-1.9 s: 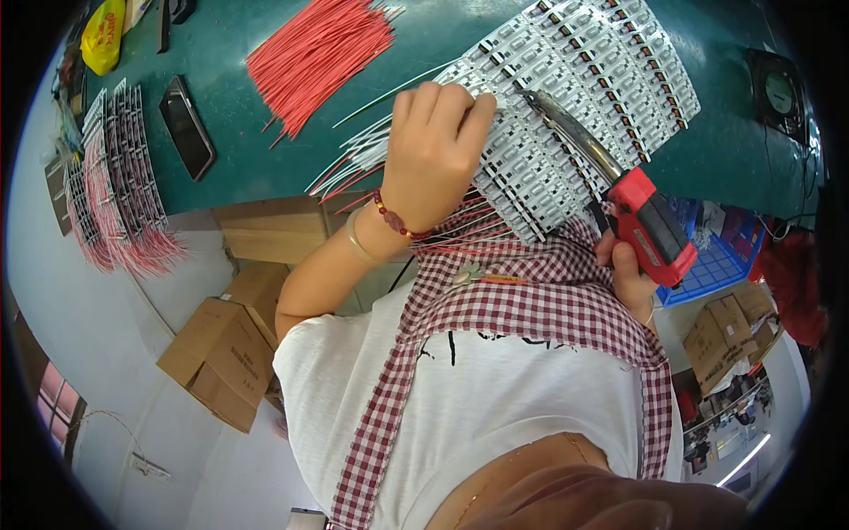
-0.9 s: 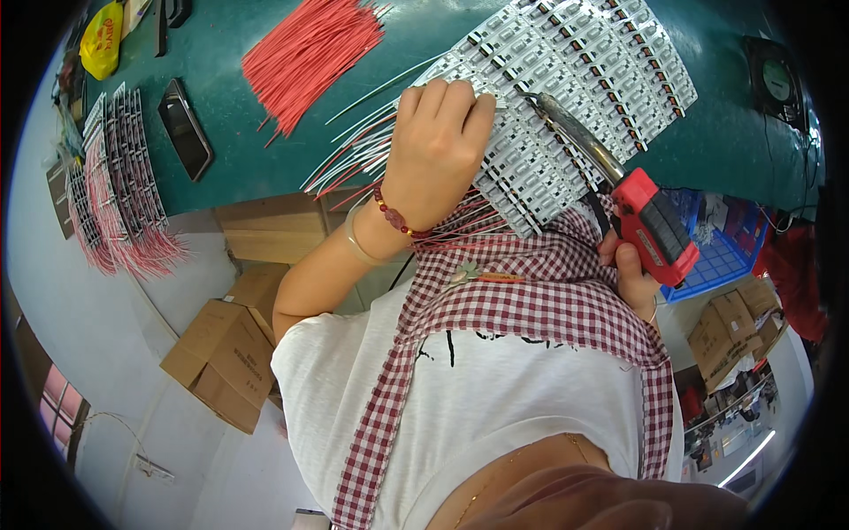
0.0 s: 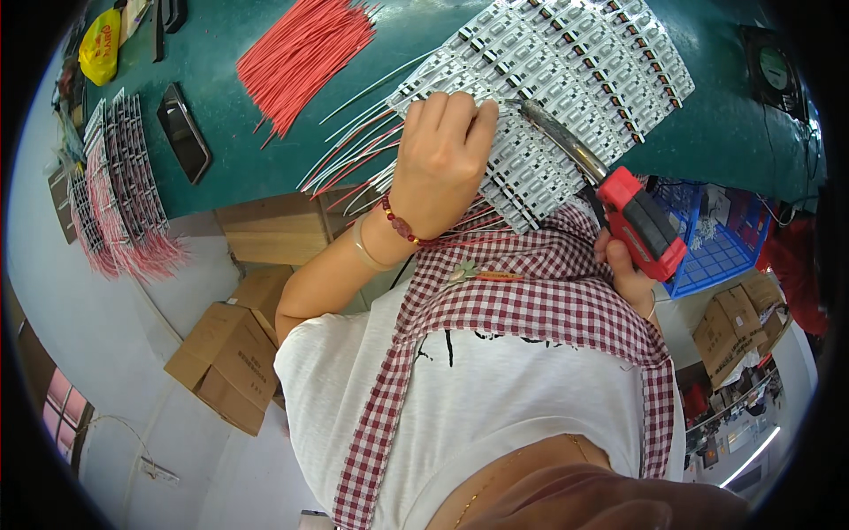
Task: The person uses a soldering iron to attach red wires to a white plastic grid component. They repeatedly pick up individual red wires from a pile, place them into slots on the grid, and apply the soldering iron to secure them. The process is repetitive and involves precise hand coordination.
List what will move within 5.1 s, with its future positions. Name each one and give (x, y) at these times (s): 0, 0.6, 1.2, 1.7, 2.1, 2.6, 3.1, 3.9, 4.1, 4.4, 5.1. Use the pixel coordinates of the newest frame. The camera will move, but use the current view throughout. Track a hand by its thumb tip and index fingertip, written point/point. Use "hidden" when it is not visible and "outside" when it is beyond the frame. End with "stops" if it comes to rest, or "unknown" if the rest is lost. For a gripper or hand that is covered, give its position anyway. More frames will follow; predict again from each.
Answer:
red and black soldering gun: (627, 207) (638, 212) (632, 216) (636, 222) (641, 224) (646, 226) (634, 226) (640, 237) (642, 236) (642, 236) (644, 229)
small bunch of white wires: (501, 107) (501, 109) (512, 120) (512, 120) (511, 119) (521, 130) (522, 129) (531, 138) (527, 136) (524, 133) (503, 133)
left hand: (474, 132)/(493, 104) (475, 130)/(489, 106) (486, 146)/(505, 118) (488, 142)/(502, 117) (488, 142)/(502, 117) (493, 153)/(512, 127) (496, 152)/(514, 127) (503, 162)/(524, 139) (501, 159)/(521, 136) (496, 156)/(516, 133) (475, 156)/(492, 135)
right hand: (597, 240)/(597, 228) (609, 248)/(601, 248) (605, 251)/(602, 242) (603, 257)/(603, 239) (608, 257)/(607, 240) (619, 262)/(612, 242) (606, 257)/(606, 243) (612, 265)/(609, 262) (612, 264)/(610, 258) (616, 263)/(610, 255) (619, 260)/(610, 251)

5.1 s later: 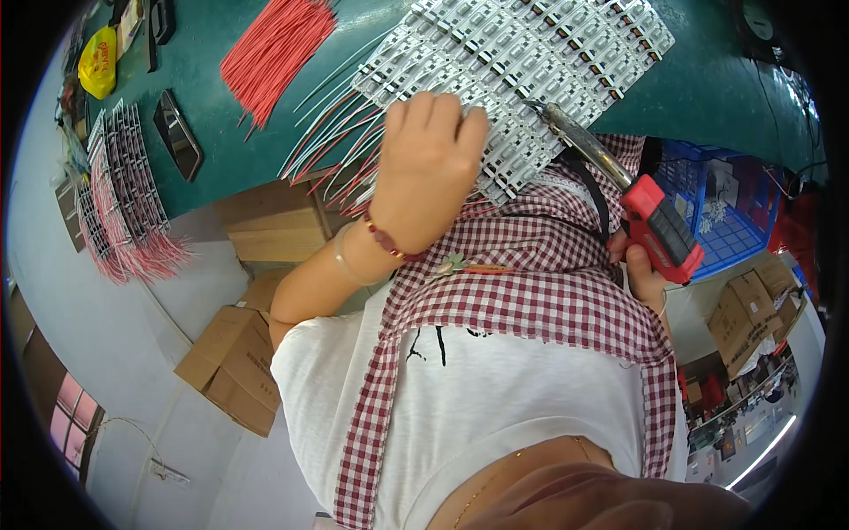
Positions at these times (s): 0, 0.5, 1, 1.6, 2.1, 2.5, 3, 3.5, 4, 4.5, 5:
red and black soldering gun: (650, 213) (654, 214) (644, 223) (650, 231) (646, 230) (651, 238) (649, 242) (644, 244) (650, 245) (649, 245) (636, 244)
small bunch of white wires: (490, 114) (468, 149) (516, 127) (515, 124) (525, 129) (525, 131) (535, 140) stops
left hand: (461, 140)/(478, 116) (441, 169)/(455, 139) (492, 151)/(505, 128) (485, 142)/(505, 125) (498, 147)/(517, 131) (499, 146)/(516, 131) (507, 154)/(524, 142) (508, 149)/(521, 141) (508, 147)/(517, 139) (511, 158)/(527, 148) (514, 151)/(523, 145)
right hand: (624, 247)/(614, 239) (629, 253)/(623, 220) (612, 253)/(614, 246) (619, 262)/(617, 250) (618, 260)/(614, 252) (620, 266)/(616, 255) (623, 270)/(617, 258) (616, 271)/(615, 259) (623, 273)/(617, 258) (622, 275)/(616, 264) (609, 267)/(611, 255)

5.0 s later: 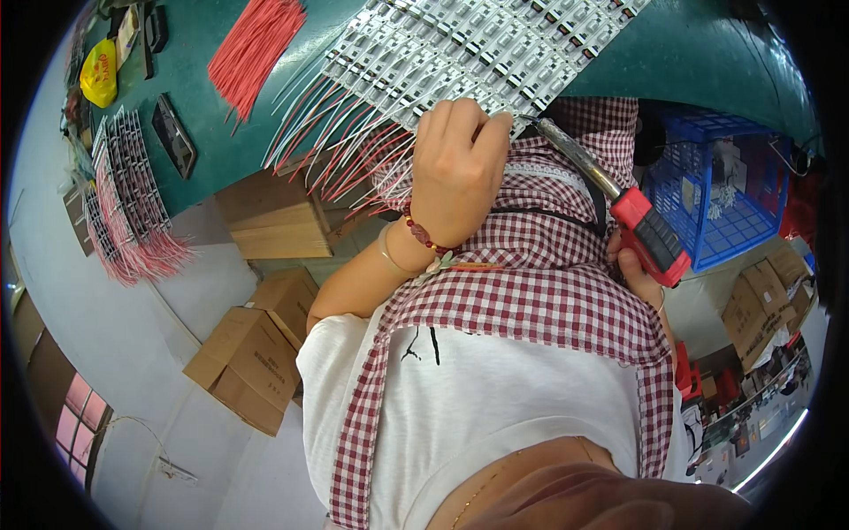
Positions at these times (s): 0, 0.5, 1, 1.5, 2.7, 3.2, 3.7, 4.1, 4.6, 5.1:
red and black soldering gun: (638, 223) (637, 225) (640, 222) (639, 213) hidden (805, 140) (790, 131) (800, 161) hidden (781, 75)
white grid panel with wires: (490, 41) (487, 40) (478, 39) (472, 34) (469, 3) (469, 2) (464, 13) stops
small bunch of white wires: (516, 118) (514, 117) (509, 113) (504, 105) hidden hidden hidden hidden hidden hidden
left hand: (498, 129)/(505, 122) (495, 127)/(502, 120) (491, 125)/(500, 118) (489, 116)/(495, 110) (448, 128)/(459, 111) (461, 124)/(463, 119) outside/(283, 6) outside outside outside

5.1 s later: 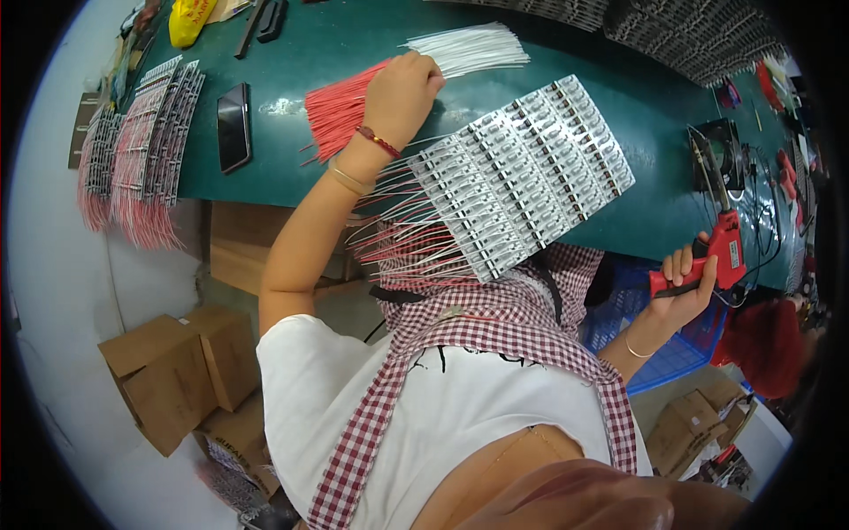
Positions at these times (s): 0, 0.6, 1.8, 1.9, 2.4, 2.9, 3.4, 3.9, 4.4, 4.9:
red and black soldering gun: (724, 248) (711, 250) (673, 223) (672, 222) (680, 225) (685, 229) stops
small bunch of red wires: hidden hidden hidden hidden hidden hidden hidden hidden (352, 100) (277, 59)
left hand: (441, 80)/(434, 79) (485, 68)/(483, 60) (497, 269)/(516, 250) (498, 270)/(516, 250) (406, 146)/(407, 119) (380, 110)/(375, 104) (369, 121)/(362, 108) (369, 113)/(361, 107) (372, 107)/(364, 102) (284, 72)/(302, 67)

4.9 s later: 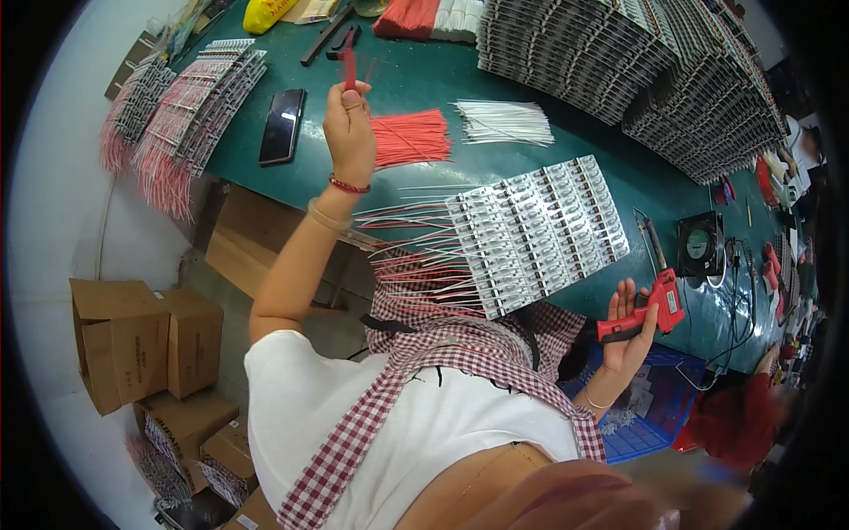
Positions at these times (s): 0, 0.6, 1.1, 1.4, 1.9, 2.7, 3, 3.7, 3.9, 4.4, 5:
red and black soldering gun: (665, 301) (664, 303) (664, 302) (667, 297) (672, 286) (668, 287) (667, 297) (655, 292) (652, 290) (584, 263) (565, 279)
small bunch of red wires: (350, 77) (405, 118) (412, 129) (406, 134) (404, 126) (401, 124) (400, 126) (418, 135) (449, 139) (442, 201) (444, 202)
left hand: (353, 90)/(368, 91) (421, 130)/(418, 120) (432, 146)/(417, 127) (429, 145)/(413, 136) (409, 127)/(420, 128) (420, 124)/(426, 119) (416, 124)/(419, 122) (421, 123)/(431, 116) (453, 142)/(464, 137) (464, 199)/(484, 190) (461, 203)/(483, 193)

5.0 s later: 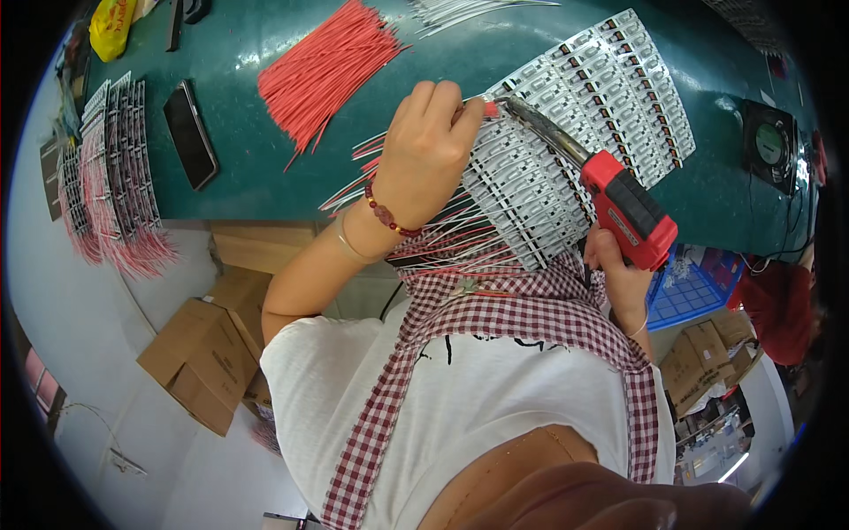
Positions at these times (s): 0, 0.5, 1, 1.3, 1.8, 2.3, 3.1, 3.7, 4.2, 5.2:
red and black soldering gun: (618, 197) (638, 206) (623, 204) (633, 206) (624, 213) (637, 219) (637, 232) (624, 219) (648, 231) (621, 229)
small bunch of red wires: (428, 134) (430, 132) (432, 135) (433, 135) (442, 148) (441, 148) (451, 160) (450, 158) (447, 158) (455, 167)
left hand: (454, 124)/(481, 102) (457, 122)/(480, 102) (463, 122)/(483, 104) (465, 122)/(481, 102) (477, 140)/(492, 117) (475, 138)/(493, 115) (486, 150)/(504, 127) (487, 146)/(501, 124) (485, 149)/(503, 127) (491, 158)/(509, 136)
right hand: (587, 234)/(594, 221) (609, 238)/(606, 204) (590, 239)/(596, 212) (605, 240)/(604, 204) (601, 244)/(597, 220) (610, 254)/(607, 215) (607, 262)/(603, 252) (603, 252)/(600, 225) (627, 263)/(616, 225) (598, 263)/(602, 231)

